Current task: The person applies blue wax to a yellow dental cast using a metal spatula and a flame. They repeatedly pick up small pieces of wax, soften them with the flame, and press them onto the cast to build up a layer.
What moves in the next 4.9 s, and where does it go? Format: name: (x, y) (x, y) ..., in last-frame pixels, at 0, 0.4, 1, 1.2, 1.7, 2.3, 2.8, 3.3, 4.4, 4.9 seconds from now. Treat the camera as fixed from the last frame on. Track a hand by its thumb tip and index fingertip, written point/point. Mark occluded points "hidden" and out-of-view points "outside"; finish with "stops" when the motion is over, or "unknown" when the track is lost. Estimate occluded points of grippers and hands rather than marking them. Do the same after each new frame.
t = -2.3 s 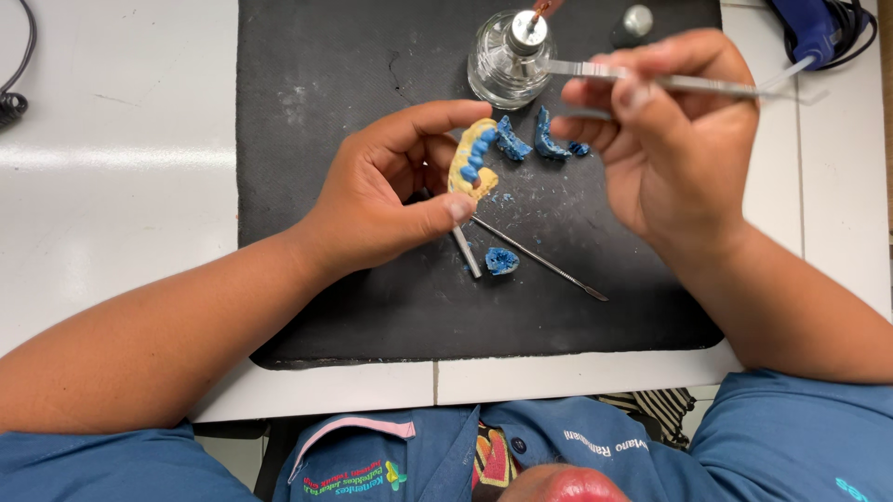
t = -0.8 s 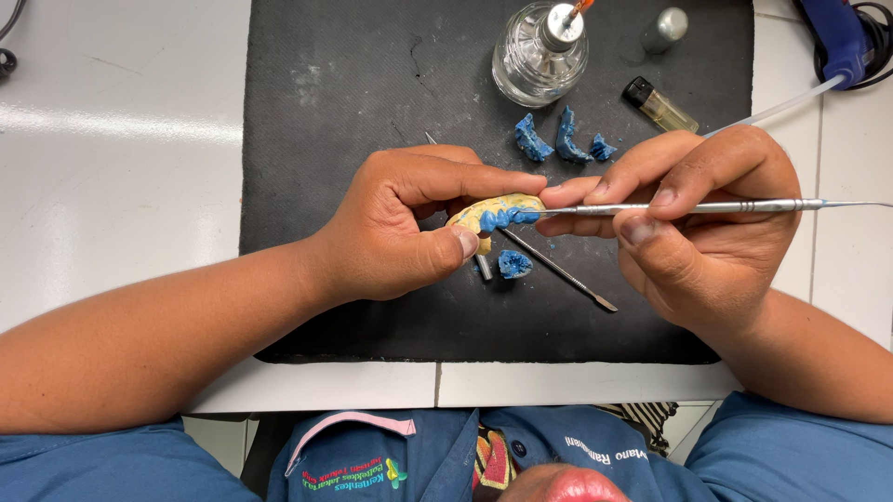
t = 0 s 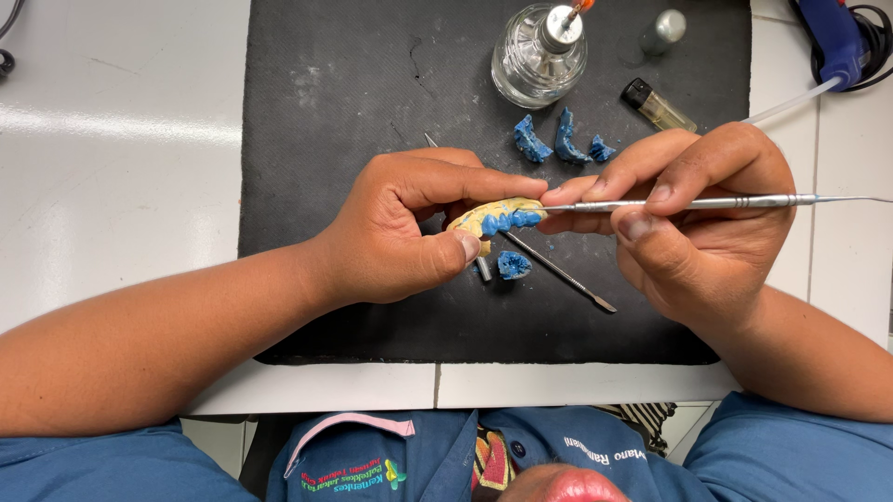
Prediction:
yellow dental cast with blue wax teeth: (494, 218) (500, 213) (495, 192) (495, 192) (493, 188) (476, 165) (476, 167) (475, 166) (500, 194) (509, 210)
metal wax tool with hooked tips: (698, 204) (729, 159) (708, 42) (709, 42) (711, 44) (637, 184) (611, 191) (718, 89) (684, 167) (708, 175)
left hand: (465, 243)/(530, 198) (466, 242)/(530, 189) (472, 220)/(524, 169) (472, 217)/(521, 170) (471, 215)/(522, 166) (450, 194)/(501, 135) (451, 196)/(504, 139) (451, 196)/(504, 139) (481, 233)/(524, 165) (482, 246)/(521, 186)
right hand: (635, 205)/(656, 188) (689, 154)/(712, 134) (674, 36)/(659, 38) (676, 34)/(660, 36) (687, 37)/(674, 48) (581, 228)/(588, 222) (562, 238)/(565, 232) (662, 95)/(660, 100) (648, 168)/(656, 159) (653, 180)/(665, 162)

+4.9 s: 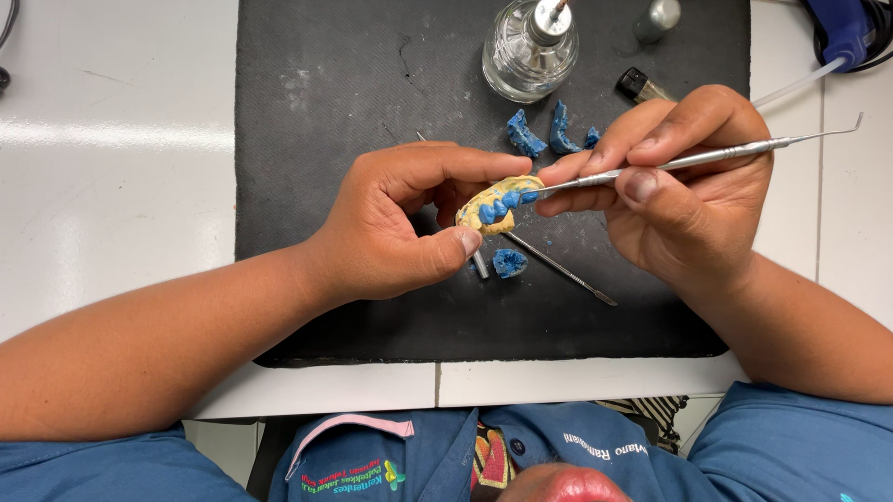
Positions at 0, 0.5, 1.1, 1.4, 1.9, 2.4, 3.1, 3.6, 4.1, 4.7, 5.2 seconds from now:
yellow dental cast with blue wax teeth: (497, 204) (496, 207) (496, 211) (494, 211) (497, 215) (499, 220) (509, 194) (504, 187) (485, 155) (459, 123) (461, 135)
metal wax tool with hooked tips: (691, 160) (687, 160) (694, 160) (693, 159) (688, 159) (685, 159) (703, 32) (699, 37) (702, 135) (586, 192) (729, 79)
round lump of blue wax: (509, 264) (509, 264) (509, 264) (509, 264) (509, 264) (509, 264) (509, 264) (509, 264) (509, 264) (508, 266) (500, 304)
left hand: (471, 241)/(507, 178) (470, 242)/(516, 176) (467, 244)/(517, 181) (466, 246)/(514, 184) (466, 246)/(517, 187) (468, 251)/(522, 191) (498, 246)/(519, 162) (505, 240)/(510, 152) (496, 205)/(470, 127) (478, 172)/(442, 102) (477, 182)/(453, 108)
right hand: (637, 167)/(648, 149) (636, 168)/(646, 146) (640, 165)/(651, 146) (640, 166)/(651, 148) (639, 166)/(650, 147) (632, 168)/(645, 148) (682, 25)/(668, 32) (680, 24)/(663, 39) (646, 141)/(667, 121) (541, 237)/(545, 231) (669, 66)/(682, 70)

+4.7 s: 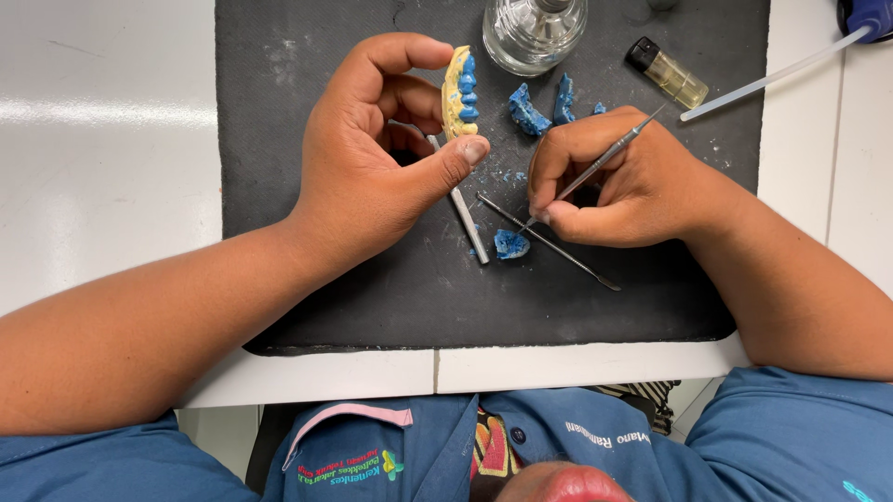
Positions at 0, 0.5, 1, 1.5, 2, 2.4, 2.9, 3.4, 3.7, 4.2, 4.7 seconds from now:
yellow dental cast with blue wax teeth: (460, 93) (463, 107) (479, 118) (503, 150) (501, 175) (501, 176) stops
metal wax tool with hooked tips: (593, 169) (751, 44) (734, 5) (693, 108) (703, 140) (702, 153) stops
round lump of blue wax: (511, 245) (505, 287) stops
left hand: (480, 147)/(443, 70) (479, 157)/(454, 77) (487, 169)/(478, 90) (489, 200)/(510, 112) (483, 216)/(518, 148) (483, 220)/(513, 152) stops
right hand: (546, 216)/(550, 210) (685, 31)/(698, 35) outside (655, 111)/(671, 70) (641, 140)/(668, 106) (638, 151)/(659, 126) (631, 154)/(649, 138) (630, 153)/(643, 137) (626, 154)/(642, 134) (624, 158)/(635, 140) (629, 151)/(639, 141)

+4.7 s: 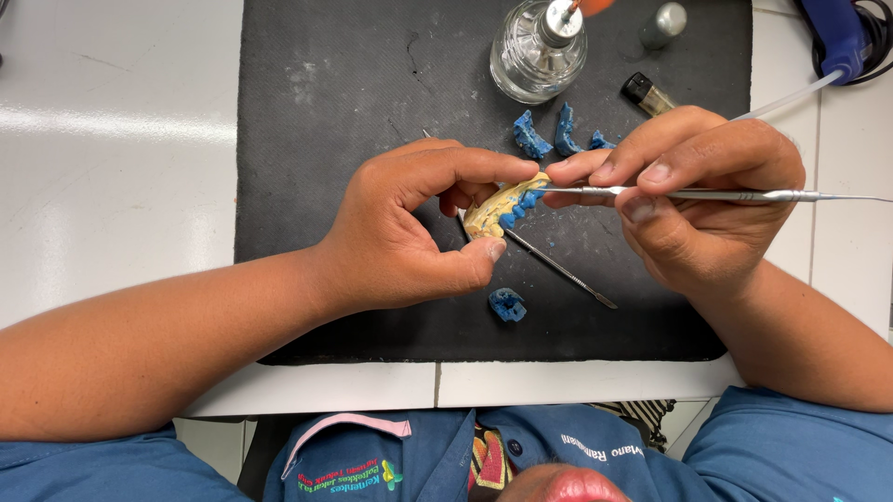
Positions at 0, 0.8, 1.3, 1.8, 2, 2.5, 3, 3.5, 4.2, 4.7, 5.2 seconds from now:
yellow dental cast with blue wax teeth: (505, 206) (505, 207) (517, 192) (489, 162) (498, 159) (508, 160) (501, 194) (505, 172) (513, 199) (518, 197) (534, 152)
metal wax tool with hooked tips: (706, 195) (708, 194) (707, 154) (712, 199) (636, 242) (580, 247) (569, 235) stops
left hand: (488, 247)/(525, 177) (489, 249)/(525, 178) (496, 241)/(527, 165) (514, 221)/(504, 115) (517, 227)/(504, 110) (484, 194)/(522, 104) (478, 166)/(537, 137) (473, 160)/(515, 101) (488, 189)/(514, 119) (498, 201)/(519, 136) (519, 259)/(534, 127)
right hand: (638, 185)/(649, 177) (641, 191)/(656, 175) (669, 157)/(683, 128) (605, 193)/(619, 155) (544, 226)/(555, 194) (546, 208)/(533, 206) (553, 199)/(547, 197) (524, 246)/(566, 207) (523, 248)/(567, 215) (529, 235)/(564, 210) (534, 184)/(569, 139)

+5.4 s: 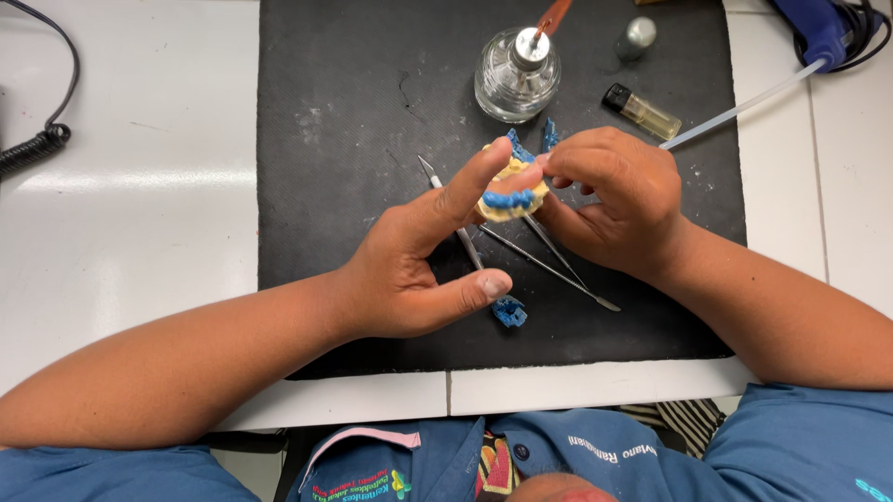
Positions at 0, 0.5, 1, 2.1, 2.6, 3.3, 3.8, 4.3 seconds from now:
yellow dental cast with blue wax teeth: (511, 191) (511, 193) (505, 205) (513, 217) (513, 209) (521, 200) stops
left hand: (503, 283)/(497, 152) (496, 268)/(488, 145) (487, 238)/(507, 180) (491, 245)/(503, 204) (490, 248)/(496, 198) (485, 237)/(494, 204) (478, 222)/(490, 192) (480, 226)/(493, 196)
right hand: (519, 194)/(550, 164) (520, 199)/(545, 171) (518, 218)/(546, 187) (529, 230)/(557, 203) (521, 224)/(549, 203) (510, 220)/(525, 194) (513, 214)/(518, 210) (514, 213)/(526, 212)

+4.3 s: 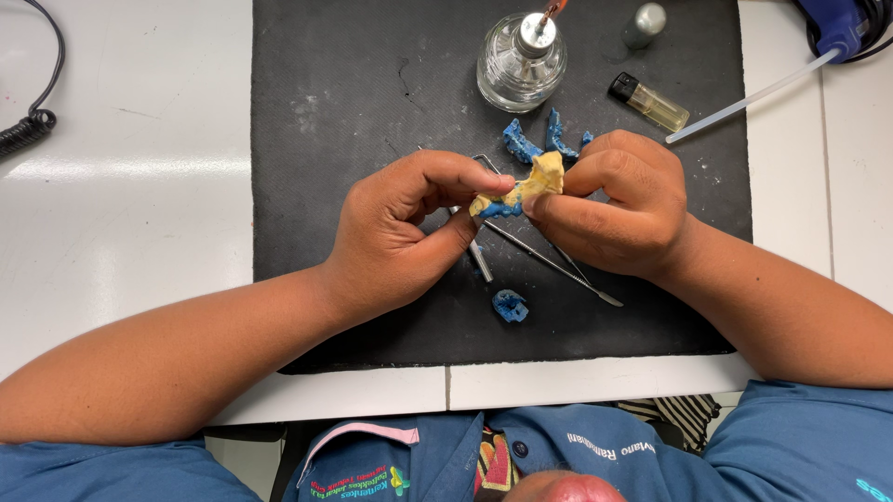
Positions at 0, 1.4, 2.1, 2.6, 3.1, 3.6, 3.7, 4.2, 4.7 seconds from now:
yellow dental cast with blue wax teeth: (522, 191) (515, 188) (511, 195) (481, 174) (411, 126) (424, 138) (432, 147) (476, 181) (503, 204)
thin metal carver with flat blade: (553, 264) (553, 264) (553, 264) (553, 264) (553, 264) (537, 274) (535, 277) (722, 207) (649, 223)
left hand: (482, 218)/(496, 187) (480, 208)/(493, 178) (492, 225)/(484, 180) (464, 190)/(466, 151) (388, 129)/(389, 84) (405, 142)/(414, 98) (413, 149)/(422, 104) (472, 194)/(489, 128) (487, 203)/(513, 166)
right hand: (518, 204)/(531, 203) (506, 230)/(525, 192) (523, 237)/(546, 193) (531, 249)/(557, 229) (533, 238)/(543, 220) (552, 288)/(575, 271) (554, 287)/(579, 273) (700, 187)/(702, 194) (584, 209)/(584, 195)

